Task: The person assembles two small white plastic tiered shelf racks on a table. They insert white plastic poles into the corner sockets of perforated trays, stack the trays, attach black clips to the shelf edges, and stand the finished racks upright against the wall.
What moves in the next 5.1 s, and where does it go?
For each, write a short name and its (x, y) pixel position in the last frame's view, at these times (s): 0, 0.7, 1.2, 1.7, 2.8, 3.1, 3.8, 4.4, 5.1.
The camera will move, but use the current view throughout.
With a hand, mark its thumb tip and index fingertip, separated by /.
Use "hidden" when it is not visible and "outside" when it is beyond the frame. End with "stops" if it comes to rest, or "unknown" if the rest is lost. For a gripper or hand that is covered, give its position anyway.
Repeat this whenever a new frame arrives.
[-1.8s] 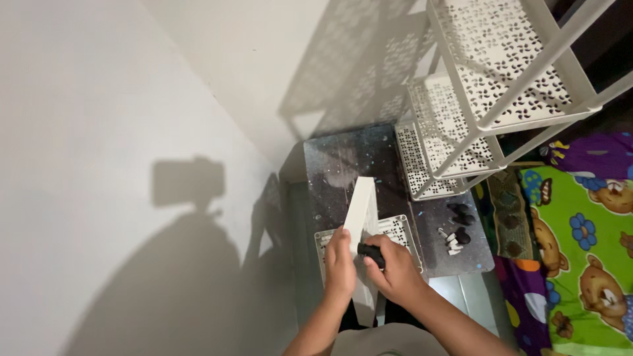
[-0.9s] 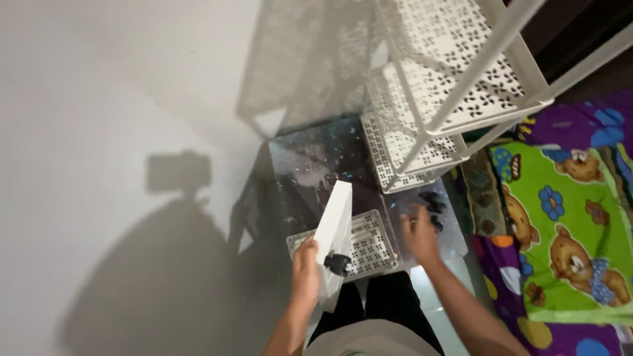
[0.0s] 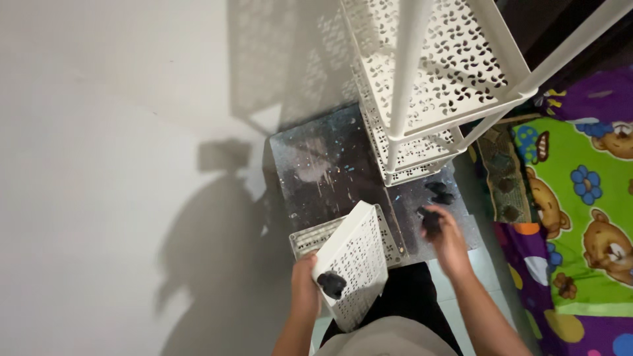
white perforated tray: (354, 265) (337, 291) (338, 288) (347, 286) (347, 255) (346, 248) (343, 239) (292, 216) (289, 241)
black caster wheel: (331, 285) (313, 306) (319, 326) (329, 343) (305, 209) (297, 190) (299, 174) (274, 139) hidden
black caster wheel: (429, 222) (367, 260) (377, 269) (386, 267) (362, 184) (345, 179) (346, 185) (309, 175) hidden
black caster wheel: (443, 199) (443, 199) (443, 199) (443, 199) (443, 199) (443, 199) (440, 185) (374, 223) (317, 251)
left hand: (310, 260)/(320, 252) (293, 275)/(301, 267) (297, 293)/(305, 284) (311, 308)/(321, 301) (319, 281)/(339, 273) (345, 295)/(332, 275) (341, 290)/(316, 255) (287, 251)/(285, 243) (275, 243)/(285, 239)
right hand: (442, 220)/(430, 212) (380, 234)/(363, 229) (397, 233)/(359, 235) (423, 227)/(366, 238) (378, 230)/(373, 227) (413, 203)/(420, 198) (435, 186)/(444, 172) (365, 237)/(364, 218) (295, 259)/(293, 249)

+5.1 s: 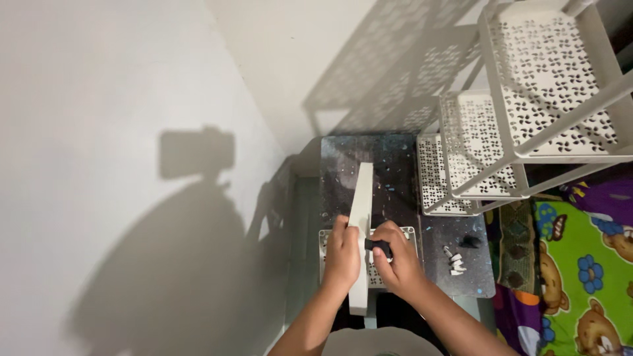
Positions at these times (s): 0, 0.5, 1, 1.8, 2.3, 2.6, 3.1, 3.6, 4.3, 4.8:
white perforated tray: (362, 229) (365, 235) (399, 205) (412, 185) (392, 196) (385, 200) (357, 215) (376, 172) (381, 155) (368, 160)
black caster wheel: (380, 247) (378, 240) (371, 207) (361, 162) hidden hidden hidden hidden hidden hidden
black caster wheel: (470, 242) (470, 242) (470, 242) (482, 229) (414, 237) (395, 248) (382, 260) hidden hidden hidden
left hand: (350, 227)/(357, 227) (362, 221)/(364, 223) (368, 253)/(367, 245) (373, 215)/(376, 208) (371, 211)/(375, 204) (366, 217)/(366, 205) (361, 232)/(365, 232) (378, 239)/(383, 232) (370, 217)/(374, 215) (369, 254)/(367, 248)
right hand: (374, 247)/(375, 238) (375, 241)/(375, 231) (429, 214)/(430, 194) (481, 224)/(485, 214) (422, 235)/(417, 231) (393, 245)/(393, 238) (381, 256)/(379, 253) (437, 205)/(433, 201) (408, 202)/(412, 190) (406, 237)/(405, 234)

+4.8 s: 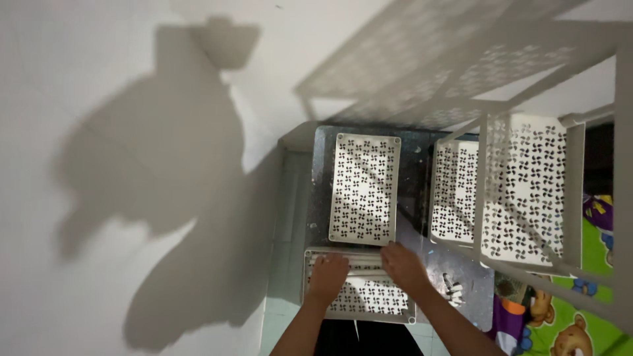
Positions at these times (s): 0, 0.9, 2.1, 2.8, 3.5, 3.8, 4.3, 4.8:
white plastic pole: hidden (359, 273) (301, 106) (312, 105) (328, 97) (332, 104) (350, 69) (350, 69)
white plastic pole: hidden (371, 283) (429, 122) (424, 115) (411, 101) (406, 107) (430, 80) (430, 80)
left hand: (343, 270)/(343, 264) (336, 291)/(338, 278) (289, 130)/(323, 138) (298, 127)/(327, 142) (314, 125)/(329, 144) (323, 117)/(338, 137) (342, 210)/(339, 208) (340, 259)/(345, 243)
right hand: (385, 260)/(385, 255) (396, 285)/(394, 275) (478, 108)/(461, 132) (474, 104)/(451, 134) (455, 113)/(439, 135) (443, 107)/(429, 133) (390, 237)/(392, 227) (381, 280)/(373, 265)

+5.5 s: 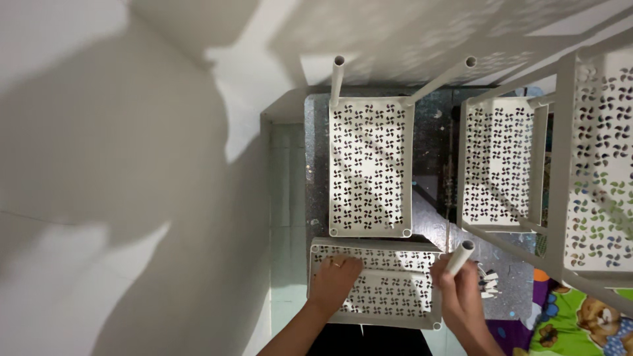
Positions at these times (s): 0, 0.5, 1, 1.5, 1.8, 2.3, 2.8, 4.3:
white perforated tray: (376, 285) (376, 285) (376, 285) (376, 285) (376, 285) (376, 285) (376, 285) (350, 286)
white plastic pole: (381, 274) (277, 293) (308, 250) (328, 244) (330, 243) (333, 254) (335, 273) (348, 223)
white plastic pole: (455, 264) (472, 268) (459, 255) (445, 253) (446, 254) (436, 255) (434, 264) (415, 212)
left hand: (351, 275)/(360, 264) (308, 257)/(320, 258) (334, 226)/(334, 240) (341, 223)/(342, 227) (344, 223)/(344, 232) (352, 228)/(346, 232) (342, 264)/(337, 269) (277, 258)/(279, 247)
right hand: (444, 273)/(444, 265) (467, 249)/(455, 268) (449, 235)/(443, 255) (442, 247)/(439, 261) (442, 238)/(435, 259) (427, 241)/(426, 254) (471, 276)/(443, 282) (438, 272)/(443, 256)

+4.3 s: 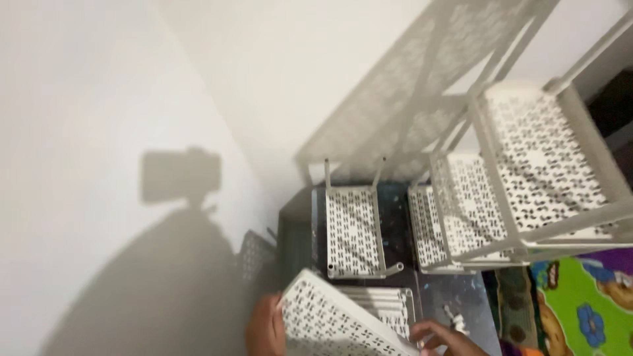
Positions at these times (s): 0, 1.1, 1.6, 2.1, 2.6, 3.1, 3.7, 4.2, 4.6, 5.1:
white perforated tray: (338, 324) (361, 206) (362, 206) (363, 202) (380, 207) (380, 210) (380, 213) (382, 202) (382, 196) (380, 211)
left hand: (276, 304)/(278, 297) (332, 237)/(334, 248) (333, 239)/(335, 247) (335, 236)/(337, 244) (343, 179)/(329, 177) (340, 159)/(339, 162) (341, 158)/(343, 168) (340, 155)/(342, 164) (340, 157)/(342, 165) (326, 160)/(317, 161)
right hand: (423, 323)/(426, 309) (398, 233)/(396, 237) (398, 235)/(400, 236) (400, 226)/(398, 230) (419, 172)/(418, 173) (402, 154)/(393, 162) (398, 149)/(398, 162) (394, 153)/(393, 154) (400, 149)/(395, 161) (401, 157)/(396, 158)

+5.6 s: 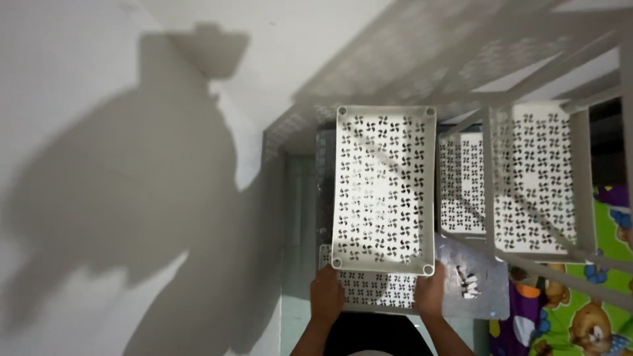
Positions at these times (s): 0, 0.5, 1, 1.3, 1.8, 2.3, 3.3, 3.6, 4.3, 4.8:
white plastic pole: hidden hidden (349, 287) (360, 240) (331, 83) (336, 82) (334, 91) (336, 96) (345, 57) (345, 57)
white plastic pole: hidden hidden (367, 285) (372, 234) (484, 90) (465, 84) (457, 86) (449, 93) (473, 64) (473, 64)
left hand: (336, 282)/(336, 273) (339, 276)/(341, 266) (345, 288)/(344, 270) (349, 228)/(362, 226) (301, 70)/(334, 81) (313, 66)/(339, 83) (313, 81)/(339, 104) (323, 73)/(340, 106) (352, 279)/(350, 263) (346, 282)/(331, 258)
right hand: (420, 266)/(426, 256) (382, 280)/(379, 275) (383, 306)/(378, 291) (394, 254)/(392, 242) (470, 74)/(461, 92) (452, 70)/(447, 95) (435, 85)/(446, 99) (428, 91)/(434, 105) (383, 281)/(376, 264) (382, 262)/(379, 252)

